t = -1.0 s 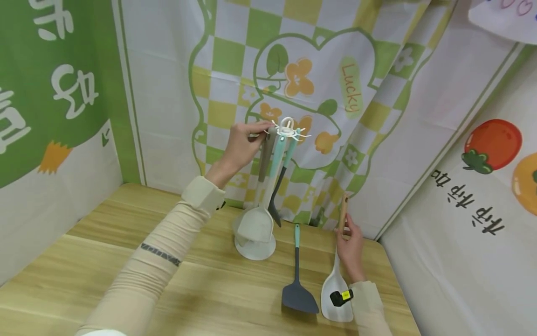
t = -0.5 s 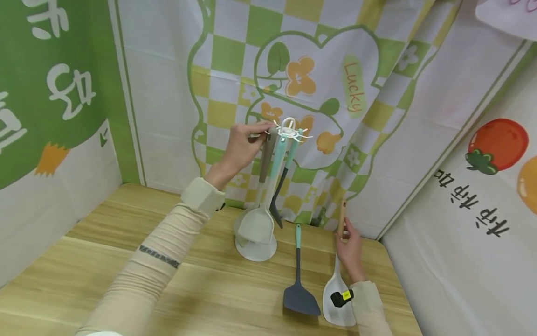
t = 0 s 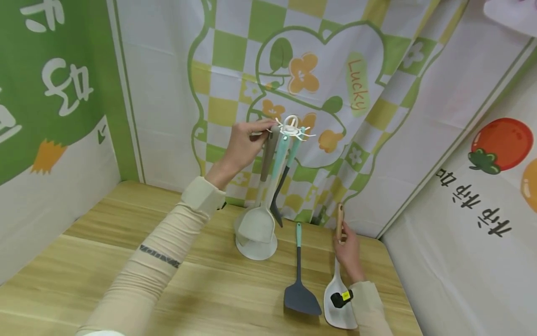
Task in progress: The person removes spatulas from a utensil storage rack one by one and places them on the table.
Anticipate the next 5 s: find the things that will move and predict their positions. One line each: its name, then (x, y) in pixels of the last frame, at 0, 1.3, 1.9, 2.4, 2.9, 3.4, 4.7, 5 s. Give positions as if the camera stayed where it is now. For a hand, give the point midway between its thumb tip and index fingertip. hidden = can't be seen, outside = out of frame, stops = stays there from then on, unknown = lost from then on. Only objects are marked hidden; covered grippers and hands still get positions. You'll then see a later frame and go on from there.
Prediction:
white spatula with wooden handle: (337, 273) (333, 285) (333, 288) (333, 291) (334, 297) (340, 329) stops
right hand: (330, 228) (323, 240) (322, 247) (323, 250) (329, 243) (323, 235) (290, 173) (288, 168)

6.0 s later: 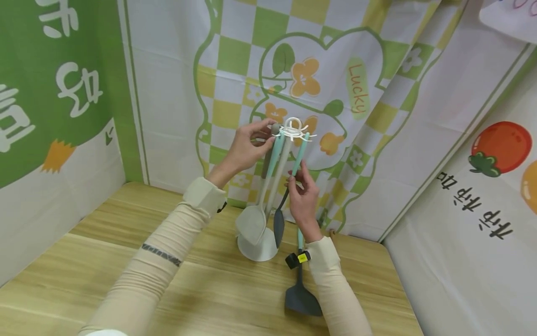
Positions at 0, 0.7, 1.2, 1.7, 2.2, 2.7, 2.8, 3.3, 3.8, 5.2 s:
dark spatula with teal handle: (288, 189) (290, 192) (293, 195) (296, 197) (300, 199) (307, 200) (307, 201) (317, 203) (323, 208) (341, 219)
right hand: (289, 167) (290, 164) (293, 164) (296, 165) (299, 166) (308, 167) (308, 167) (316, 171) (321, 177) (336, 192)

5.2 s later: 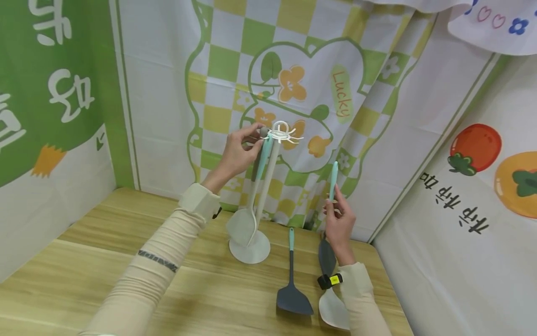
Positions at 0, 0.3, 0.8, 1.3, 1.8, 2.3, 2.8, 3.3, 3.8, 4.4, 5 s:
dark spatula with teal handle: (328, 217) (335, 220) (345, 225) (359, 234) (368, 244) (373, 255) (372, 267) (367, 275) (364, 278) stops
right hand: (323, 192) (329, 194) (338, 199) (351, 206) (360, 216) (364, 226) (363, 237) (355, 244) (349, 248) (347, 256) (345, 259)

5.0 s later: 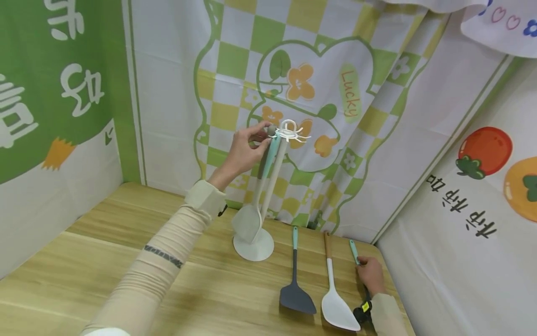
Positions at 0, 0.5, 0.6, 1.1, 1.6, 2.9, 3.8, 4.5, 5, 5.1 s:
dark spatula with teal handle: (364, 281) (364, 282) (364, 281) (361, 305) stops
beige spatula with gray handle: (259, 176) (259, 176) (259, 176) (259, 176) (259, 176) (257, 181) (251, 175) (241, 172) (233, 173) (232, 174)
left hand: (264, 133) (264, 132) (263, 132) (256, 142) (255, 154) (258, 156) (251, 150) (241, 145) (233, 144) (232, 145)
right hand: (348, 259) (344, 254) (341, 250) (322, 205) (306, 146) (290, 140) stops

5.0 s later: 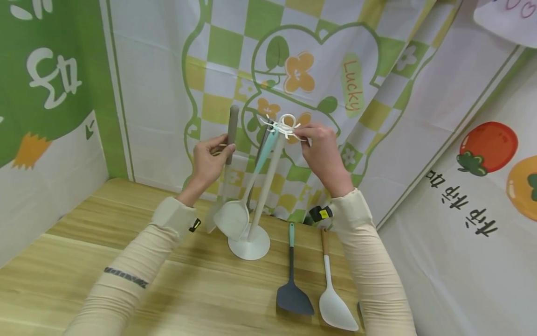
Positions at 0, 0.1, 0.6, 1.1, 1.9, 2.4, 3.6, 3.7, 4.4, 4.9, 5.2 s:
beige spatula with gray handle: (227, 171) (226, 172) (219, 182) (214, 194) (208, 210) (205, 220) (197, 231) (197, 232) (198, 239) stops
left hand: (226, 140) (225, 141) (220, 146) (219, 151) (216, 165) (215, 174) (210, 183) (209, 184) (208, 189) (207, 192) (207, 195)

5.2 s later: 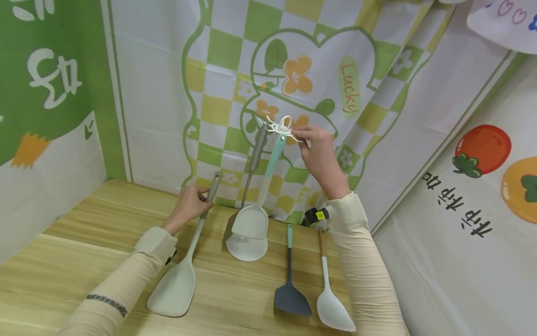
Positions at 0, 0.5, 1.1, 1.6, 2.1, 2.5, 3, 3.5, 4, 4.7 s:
beige spatula with gray handle: (195, 241) (195, 244) (196, 246) (196, 249) (195, 249) (196, 250) (195, 252) (194, 253) (192, 261) (192, 261)
left hand: (206, 196) (208, 199) (207, 205) (203, 211) (202, 215) (199, 218) (202, 222) (201, 216) (214, 190) (249, 153)

